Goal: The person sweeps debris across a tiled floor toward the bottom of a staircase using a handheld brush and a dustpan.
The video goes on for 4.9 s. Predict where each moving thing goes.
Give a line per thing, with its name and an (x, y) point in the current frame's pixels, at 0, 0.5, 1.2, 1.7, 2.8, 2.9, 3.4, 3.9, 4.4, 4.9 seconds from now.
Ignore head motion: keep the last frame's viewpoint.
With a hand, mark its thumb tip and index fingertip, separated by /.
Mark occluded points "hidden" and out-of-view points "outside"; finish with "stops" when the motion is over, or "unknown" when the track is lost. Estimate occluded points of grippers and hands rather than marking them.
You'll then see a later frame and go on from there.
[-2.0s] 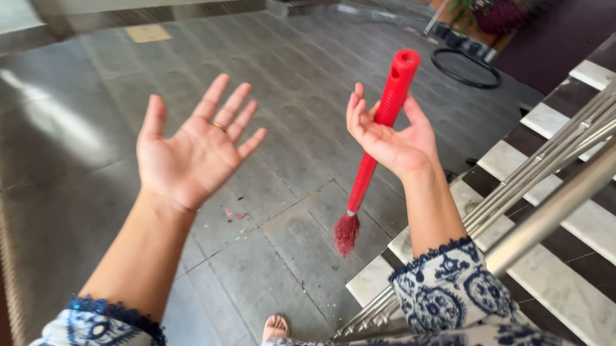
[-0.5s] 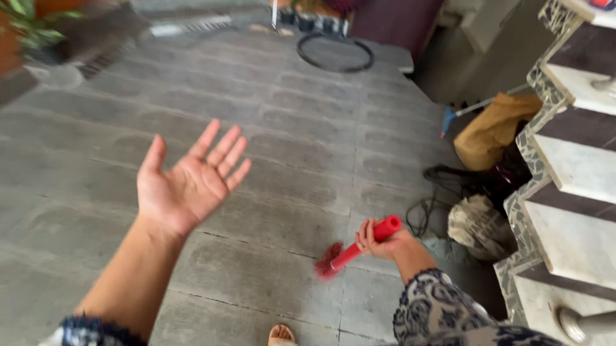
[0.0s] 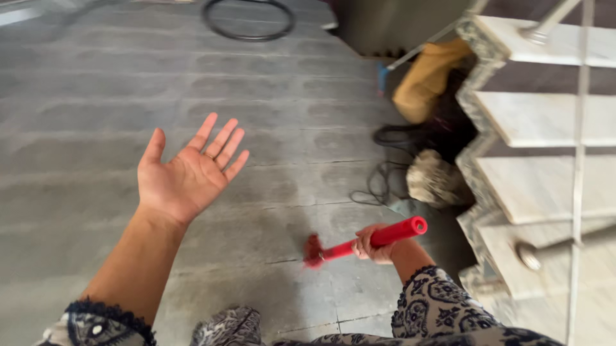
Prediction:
red hand broom: (345, 249) (385, 166) (565, 108) (558, 58) (584, 167) (568, 169) (551, 209) (562, 266) (545, 274) (561, 284)
left hand: (158, 127)/(219, 113) (240, 73)/(291, 80) (265, 72)/(316, 76) (294, 74)/(345, 77) (293, 94)/(342, 97) (297, 97)/(346, 102) (319, 111)/(367, 120) (317, 114)/(366, 124) (336, 123)/(384, 135) (359, 125)/(407, 138)
right hand: (360, 232)/(357, 247) (378, 214)/(395, 192) (599, 170)/(604, 138) outside outside outside (612, 301)/outside outside outside/(588, 312) outside/(609, 332)

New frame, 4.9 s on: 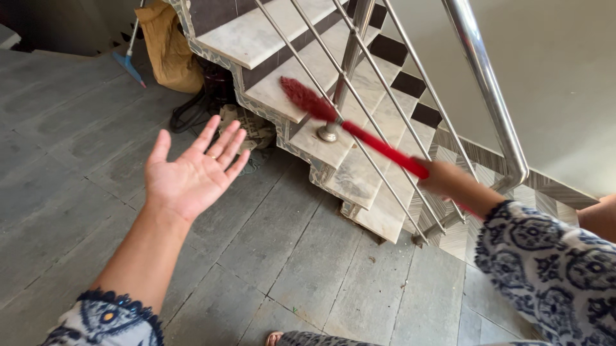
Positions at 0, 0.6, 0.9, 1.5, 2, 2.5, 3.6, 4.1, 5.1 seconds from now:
red hand broom: (381, 147) (399, 175) (420, 185) (396, 194) (396, 187) (341, 178) (358, 224) (410, 246) (404, 242)
left hand: (163, 132)/(220, 116) (204, 113)/(253, 109) (211, 114)/(260, 110) (212, 118)/(259, 114) (213, 125)/(260, 121) (165, 145)/(218, 135) (138, 166)/(199, 159) (180, 172)/(237, 163) (173, 192)/(224, 180)
right hand: (421, 184)/(413, 157) (455, 235)/(454, 198) (477, 235)/(468, 204) (464, 239)/(449, 208) (429, 220)/(425, 199) (353, 181)/(343, 191) (375, 253)/(373, 227) (425, 280)/(423, 260) (439, 279)/(434, 256)

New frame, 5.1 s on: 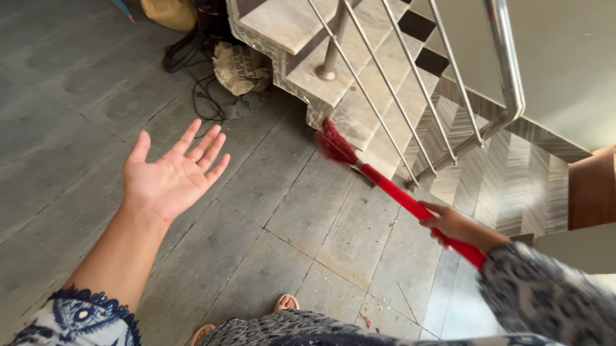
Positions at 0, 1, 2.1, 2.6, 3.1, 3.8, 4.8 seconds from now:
red hand broom: (393, 190) (422, 243) (391, 245) (383, 236) (355, 248) (296, 244) (132, 150)
left hand: (144, 132)/(201, 121) (188, 107)/(242, 106) (116, 132)/(184, 119) (91, 163)/(160, 144) (73, 168)/(148, 144) outside outside
right hand: (424, 224)/(422, 203) (440, 284)/(444, 267) (401, 270)/(404, 257) (392, 254)/(395, 253) (359, 268)/(360, 258) (304, 246)/(305, 251) (143, 148)/(151, 156)

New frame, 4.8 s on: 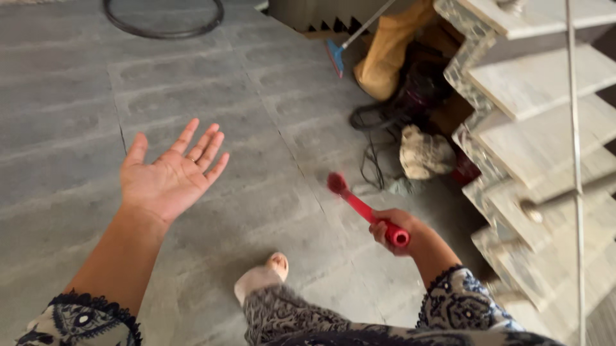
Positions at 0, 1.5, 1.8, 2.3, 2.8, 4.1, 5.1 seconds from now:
red hand broom: (362, 208) (396, 250) (397, 204) (400, 227) (440, 272) (488, 230) (501, 267)
left hand: (140, 134)/(200, 120) (383, 45)/(406, 68) (382, 48)/(404, 70) (389, 49)/(412, 70) (427, 61)/(450, 84) (536, 41)/(556, 60) (565, 49)/(583, 68)
right hand: (372, 211)/(375, 222) (383, 269)/(391, 276) (392, 216)/(396, 221) (404, 248)/(396, 253) (422, 279)/(431, 285) (470, 229)/(476, 238) (483, 261)/(479, 265)

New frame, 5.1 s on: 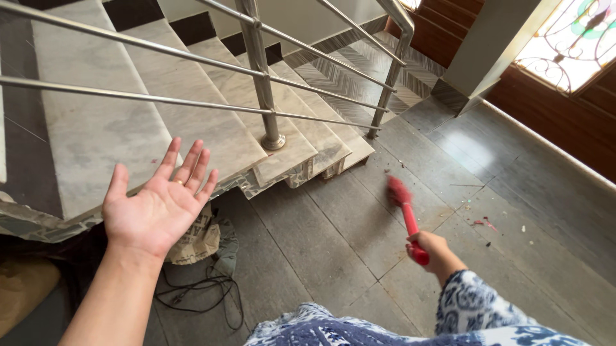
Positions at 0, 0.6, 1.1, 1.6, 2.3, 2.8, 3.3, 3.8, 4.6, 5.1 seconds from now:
red hand broom: (409, 218) (359, 213) (420, 227) (471, 298) (394, 321) (418, 301) (429, 285) (406, 319) (435, 284) (401, 314)
left hand: (118, 161)/(179, 139) (142, 131)/(198, 116) (147, 136)/(206, 123) (247, 123)/(300, 121) (217, 206)/(269, 201) (215, 216)/(265, 211) (214, 218)/(266, 211) (230, 217)/(282, 212) (219, 224)/(272, 216) (203, 227)/(258, 216)
right hand: (407, 237)/(409, 240) (386, 232)/(383, 228) (421, 246)/(422, 249) (490, 330)/(492, 342) outside (450, 336)/(450, 339) (434, 331)/(435, 327) (457, 345)/outside (473, 324)/(468, 325) (456, 334)/(446, 344)

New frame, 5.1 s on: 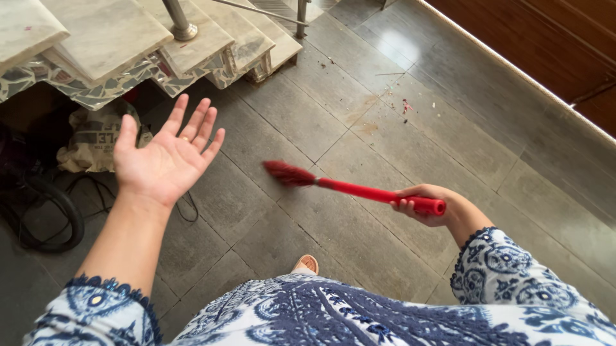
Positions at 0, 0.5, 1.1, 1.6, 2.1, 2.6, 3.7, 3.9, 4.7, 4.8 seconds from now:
red hand broom: (353, 189) (407, 161) (387, 221) (415, 195) (431, 165) (422, 181) (407, 154) (395, 137) (400, 41) (408, 58)
left hand: (125, 114)/(186, 95) (118, 115)/(178, 98) (172, 78)/(232, 70) (136, 69)/(201, 57) (126, 17)/outside outside outside outside outside outside
right hand: (399, 191)/(392, 203) (425, 178)/(425, 184) (449, 231)/(443, 238) (461, 204)/(453, 209) (449, 177)/(437, 183) (440, 182)/(427, 185) (398, 149)/(401, 147) (383, 131)/(387, 131) (405, 55)/(401, 60) (409, 69)/(406, 74)

